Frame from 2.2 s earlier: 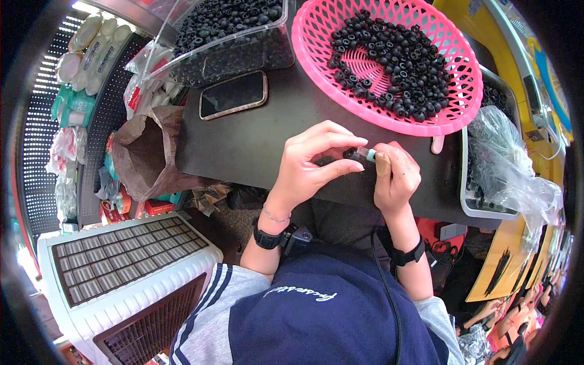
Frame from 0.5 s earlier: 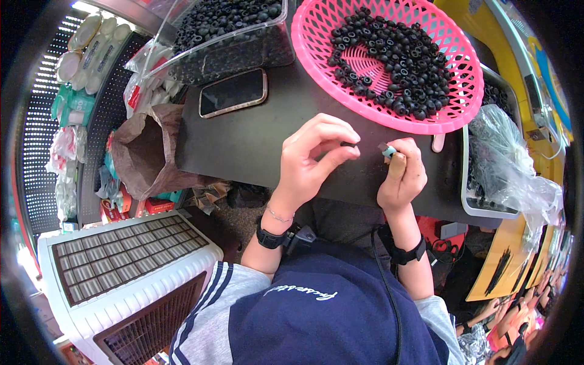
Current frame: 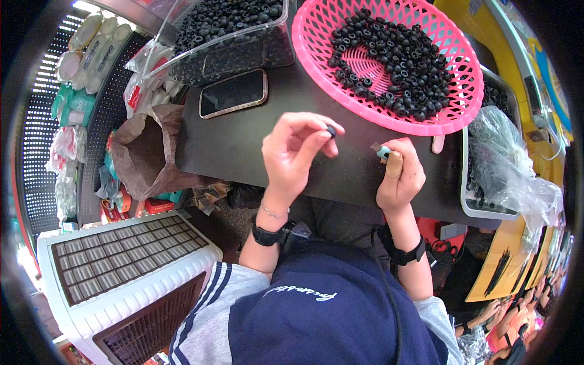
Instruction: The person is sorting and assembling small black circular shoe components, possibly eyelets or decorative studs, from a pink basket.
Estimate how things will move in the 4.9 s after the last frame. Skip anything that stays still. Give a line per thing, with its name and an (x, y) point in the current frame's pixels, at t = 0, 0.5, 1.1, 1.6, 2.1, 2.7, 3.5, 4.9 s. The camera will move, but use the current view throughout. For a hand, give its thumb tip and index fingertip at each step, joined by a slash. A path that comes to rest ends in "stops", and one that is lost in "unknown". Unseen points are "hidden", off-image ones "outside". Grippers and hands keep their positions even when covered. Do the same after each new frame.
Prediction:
teal utility knife: (383, 151) (381, 153) (381, 153) (380, 154) (362, 153) (358, 155) (383, 148) (368, 155)
left hand: (326, 132)/(320, 122) outside (370, 77)/(374, 67) (348, 157)/(353, 131) (342, 151)/(350, 130) (346, 156)/(346, 132) (349, 154)/(348, 131) (359, 164)/(357, 144)
right hand: (390, 148)/(385, 148) (390, 148)/(385, 151) (387, 150)/(386, 149) (369, 156)/(385, 143) (362, 163)/(367, 143) (360, 163)/(365, 145) (378, 154)/(388, 137) (368, 152)/(371, 151)

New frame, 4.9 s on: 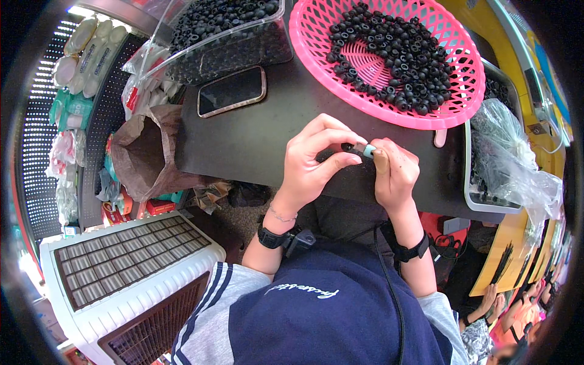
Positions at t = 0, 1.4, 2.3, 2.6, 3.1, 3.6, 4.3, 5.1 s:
teal utility knife: (369, 151) (386, 150) (394, 167) (406, 157) (380, 147) (371, 149) (369, 148) (383, 145)
small black round cap: hidden hidden hidden (401, 45) (354, 141) (352, 140) stops
left hand: (360, 160)/(358, 140) (214, 28)/(211, 24) (381, 73)/(383, 60) (401, 57)/(405, 41) (361, 156)/(359, 128) (359, 156)/(356, 127) (358, 150)/(357, 125) (360, 147)/(356, 123)
right hand: (369, 148)/(372, 146) (393, 147)/(386, 145) (409, 164)/(389, 159) (409, 159)/(407, 147) (376, 152)/(383, 132) (372, 154)/(373, 136) (371, 155)/(372, 134) (381, 150)/(387, 131)

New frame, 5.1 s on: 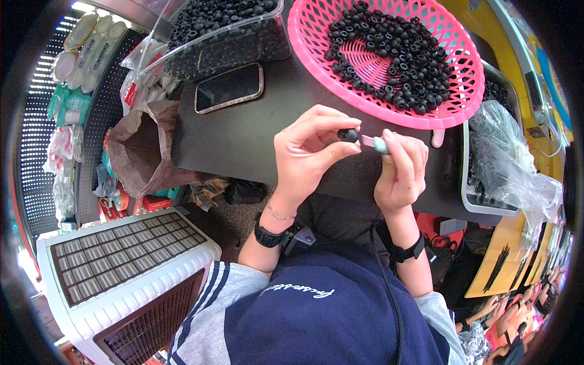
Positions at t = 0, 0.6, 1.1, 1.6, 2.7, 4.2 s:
teal utility knife: (380, 144) (389, 145) (387, 146) (389, 152) (395, 149) (359, 156)
small black round cap: hidden hidden hidden hidden (373, 96) (339, 143)
left hand: (357, 146)/(353, 121) (352, 138)/(357, 125) (201, 1)/outside (343, 67)/(351, 60) (365, 96)/(370, 78) (348, 155)/(342, 131)
right hand: (377, 149)/(384, 130) (388, 148)/(392, 131) (389, 148)/(390, 131) (391, 154)/(392, 139) (392, 150)/(394, 135) (354, 163)/(363, 154)

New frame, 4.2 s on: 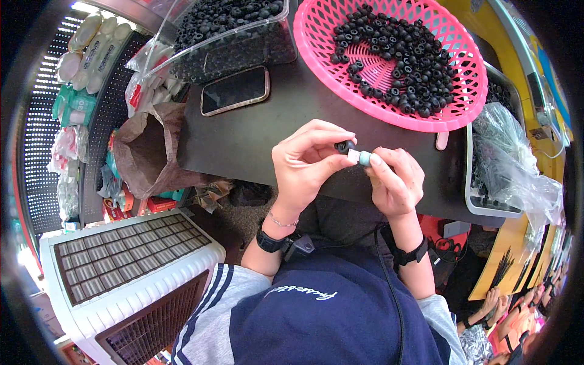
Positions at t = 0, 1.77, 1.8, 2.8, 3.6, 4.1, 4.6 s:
teal utility knife: (364, 159) (367, 160) (367, 160) (396, 148) (380, 161) (374, 160) (372, 160)
small black round cap: (345, 146) (347, 148) (346, 148) hidden (356, 157) stops
left hand: (354, 158)/(348, 134) (355, 162)/(351, 136) (355, 162)/(351, 136) (356, 160)/(361, 149) (366, 170)/(358, 146) (366, 178)/(364, 148) (364, 178)/(362, 148)
right hand: (359, 166)/(368, 157) (361, 168)/(371, 154) (361, 168)/(371, 154) (389, 157)/(402, 144) (380, 159)/(382, 155) (368, 156)/(377, 152) (368, 156)/(376, 152)

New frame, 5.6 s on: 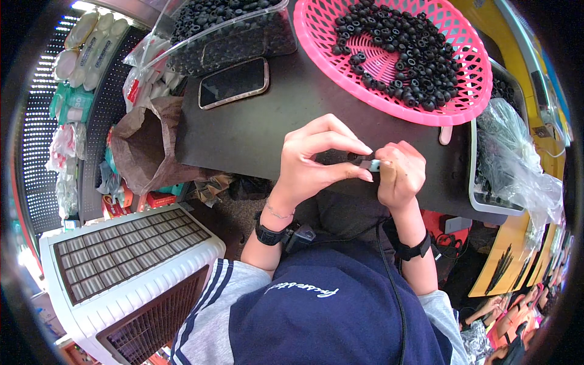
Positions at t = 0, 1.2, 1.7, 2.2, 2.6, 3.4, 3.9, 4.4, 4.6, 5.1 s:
teal utility knife: (374, 165) (385, 163) (386, 166) (403, 158) (381, 140) (360, 149) (360, 149) (380, 148) (385, 149) (380, 160)
small black round cap: hidden hidden hidden (365, 48) (340, 140) (342, 141) (341, 141) (345, 145) (345, 146) (360, 161)
left hand: (368, 174)/(365, 149) outside (361, 63)/(361, 51) (370, 39)/(372, 38) (346, 150)/(342, 126) (349, 154)/(344, 129) (347, 150)/(343, 128) (352, 155)/(348, 134) (353, 157)/(348, 133) (366, 177)/(370, 149)
right hand: (376, 153)/(379, 157) (392, 152)/(388, 157) (393, 154)/(389, 159) (399, 156)/(400, 150) (375, 146)/(387, 128) (364, 157)/(365, 145) (366, 156)/(365, 145) (378, 152)/(385, 141) (384, 153)/(393, 140) (380, 151)/(383, 151)

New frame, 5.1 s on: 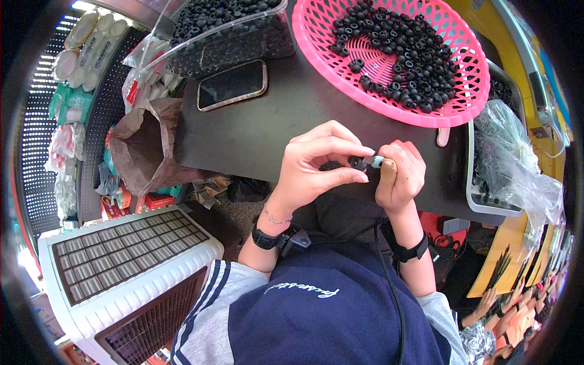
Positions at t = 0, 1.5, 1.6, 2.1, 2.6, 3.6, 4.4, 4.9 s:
teal utility knife: (377, 162) (382, 166) (385, 165) (386, 164) (385, 162) (395, 154) (369, 154) (367, 153)
small black round cap: hidden hidden hidden hidden hidden (380, 32) (350, 142) (348, 146)
left hand: (363, 179)/(367, 151) (361, 175)/(359, 151) (360, 174)/(357, 151) (348, 156)/(353, 152) (204, 13)/(202, 6) (381, 37)/(383, 26) (347, 154)/(350, 131) (352, 158)/(351, 136)
right hand: (378, 153)/(381, 152) (385, 155)/(384, 159) (390, 154)/(385, 159) (392, 153)/(387, 157) (393, 152)/(387, 156) (397, 151)/(399, 148) (356, 162)/(374, 142) (355, 159)/(373, 143)

